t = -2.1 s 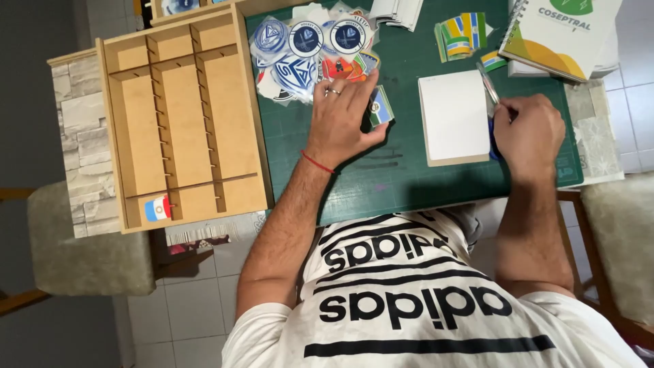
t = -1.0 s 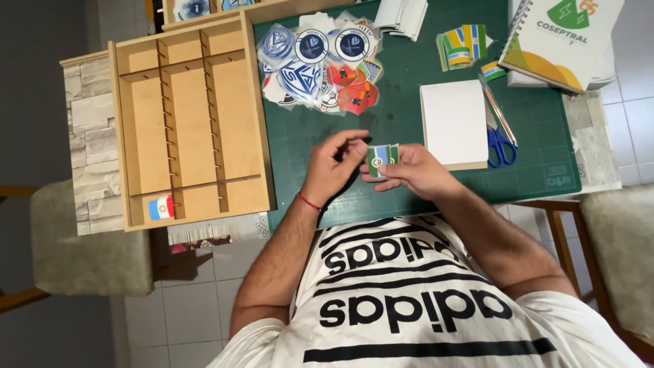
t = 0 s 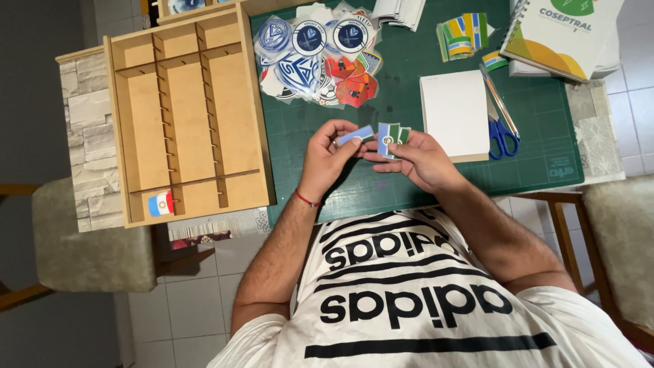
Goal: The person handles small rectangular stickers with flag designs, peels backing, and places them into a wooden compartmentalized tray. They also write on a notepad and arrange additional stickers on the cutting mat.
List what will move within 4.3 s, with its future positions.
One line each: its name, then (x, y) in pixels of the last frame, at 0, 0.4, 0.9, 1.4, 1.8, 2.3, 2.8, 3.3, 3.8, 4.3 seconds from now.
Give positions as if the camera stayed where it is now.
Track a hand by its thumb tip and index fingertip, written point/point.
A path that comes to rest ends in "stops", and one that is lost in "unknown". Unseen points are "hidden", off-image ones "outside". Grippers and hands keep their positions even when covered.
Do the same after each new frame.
stack of blue and green flag stickers: (391, 140) (395, 138) (405, 137) (394, 144) (388, 150) (396, 146) (393, 150) (390, 152) (390, 150) (396, 146)
left hand: (356, 139)/(355, 124) (357, 137)/(354, 126) (360, 140)/(364, 126) (356, 134)/(351, 119) (379, 150)/(378, 133) (359, 133)/(359, 122) (359, 136)/(357, 123) (362, 133)/(361, 128) (363, 133)/(372, 127) (360, 132)/(362, 121)
right hand: (387, 145)/(374, 136) (393, 143)/(379, 133) (404, 142)/(396, 132) (391, 149)/(386, 138) (386, 158)/(384, 142) (393, 151)/(388, 133) (388, 156)/(386, 137) (383, 160)/(382, 139) (385, 157)/(386, 136) (391, 154)/(387, 134)

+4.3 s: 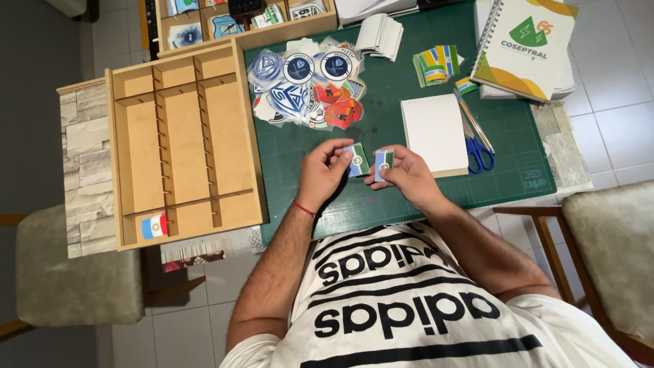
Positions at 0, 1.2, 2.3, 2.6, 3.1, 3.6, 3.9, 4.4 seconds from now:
left hand: (349, 153)/(351, 142) (365, 161)/(369, 154) (352, 156)/(349, 141) (352, 158)/(347, 142) (357, 154)/(356, 146) (373, 171)/(369, 148) (352, 155)/(351, 140) (351, 159)/(354, 143)

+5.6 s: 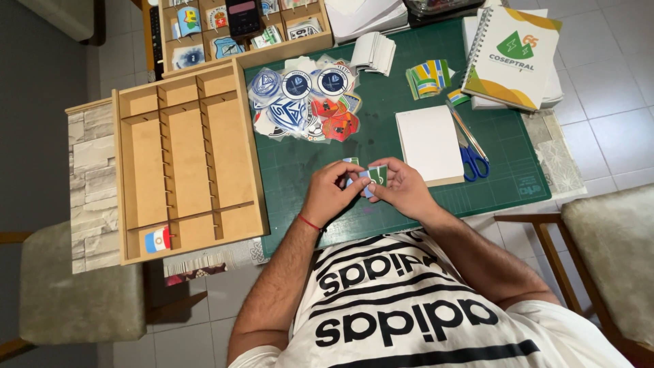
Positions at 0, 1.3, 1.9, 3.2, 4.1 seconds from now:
left hand: (367, 180)/(363, 170) (345, 165)/(345, 155) (348, 170)/(347, 155) (350, 168)/(351, 156) (373, 180)/(366, 162)

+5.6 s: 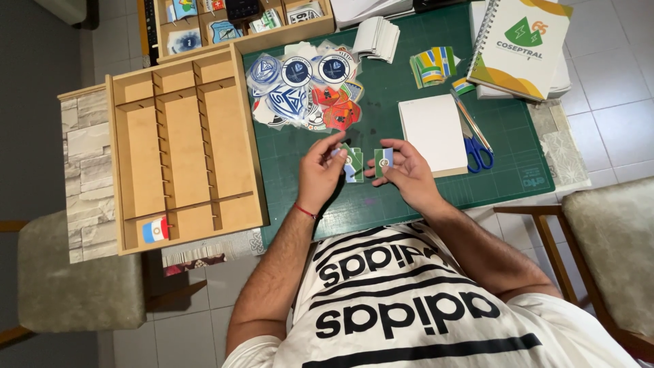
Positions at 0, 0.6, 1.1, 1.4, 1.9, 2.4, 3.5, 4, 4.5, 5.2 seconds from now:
stack of blue and green flag stickers: (383, 162) (378, 170) (368, 171) (363, 173) (357, 167) (359, 169) (377, 178) (381, 178) (384, 175) (386, 183)
left hand: (343, 151)/(342, 132) (359, 156)/(356, 148) (373, 176)/(373, 159) (368, 172)/(371, 160) (357, 164)/(357, 152) (362, 189)/(360, 142) (387, 187)/(384, 160) (387, 184)/(386, 158) (392, 190)/(386, 163) (398, 200)/(387, 174)
right hand: (383, 170)/(381, 143) (377, 172)/(379, 162) (371, 178)/(375, 150) (377, 172)/(381, 148) (379, 171)/(384, 147) (378, 173)/(383, 147) (382, 167)/(377, 144) (376, 173)/(370, 161) (387, 169)/(385, 167) (393, 194)/(389, 181)

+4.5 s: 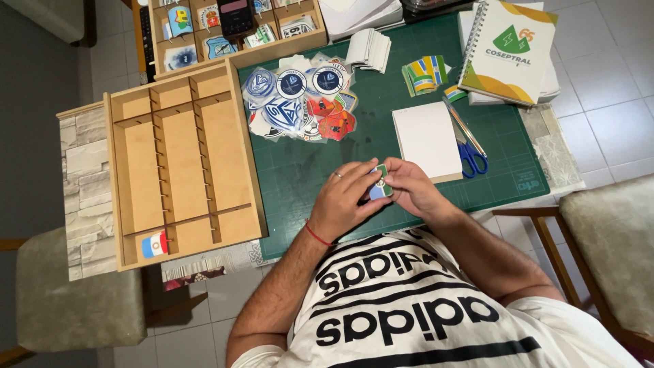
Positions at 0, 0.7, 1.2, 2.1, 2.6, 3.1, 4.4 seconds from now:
stack of blue and green flag stickers: (380, 183) (383, 191) (386, 185) (349, 186) (260, 215) (187, 233) (198, 232)
orange ballpoint pen: (468, 129) (468, 129) (468, 129) (468, 129) (468, 129) (468, 129) (457, 114)
left hand: (389, 197)/(382, 171) (395, 208)/(383, 182) (386, 195)/(383, 187) (345, 186)/(342, 174) (251, 218)/(245, 201) (178, 237)/(170, 225) (404, 187)/(392, 154)
right hand: (383, 177)/(381, 174) (390, 201)/(385, 189) (394, 186)/(389, 184) (359, 190)/(356, 180) (270, 209)/(266, 202) (266, 228)/(256, 212) (469, 125)/(470, 125)

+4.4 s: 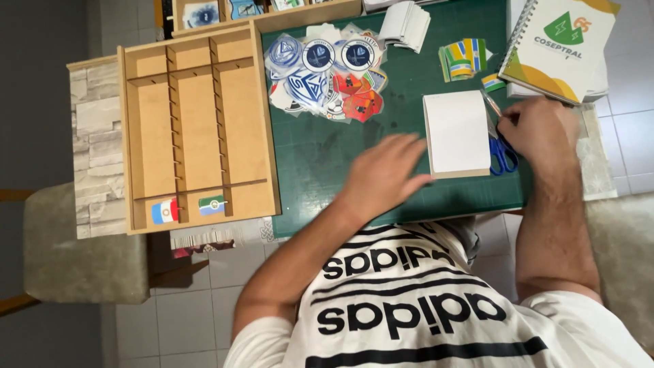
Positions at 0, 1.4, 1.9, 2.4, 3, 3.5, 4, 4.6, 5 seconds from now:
orange ballpoint pen: (495, 107) (468, 100) (466, 99) (471, 109) (466, 110) (468, 110) (467, 111) (469, 110) (473, 108)
left hand: (433, 181)/(424, 143) (453, 180)/(442, 131) stops
right hand: (505, 120)/(505, 120) (430, 108)/(428, 101) (428, 108)/(427, 103) (433, 105)/(435, 100) (427, 107)/(433, 102) (429, 107)/(434, 102) stops

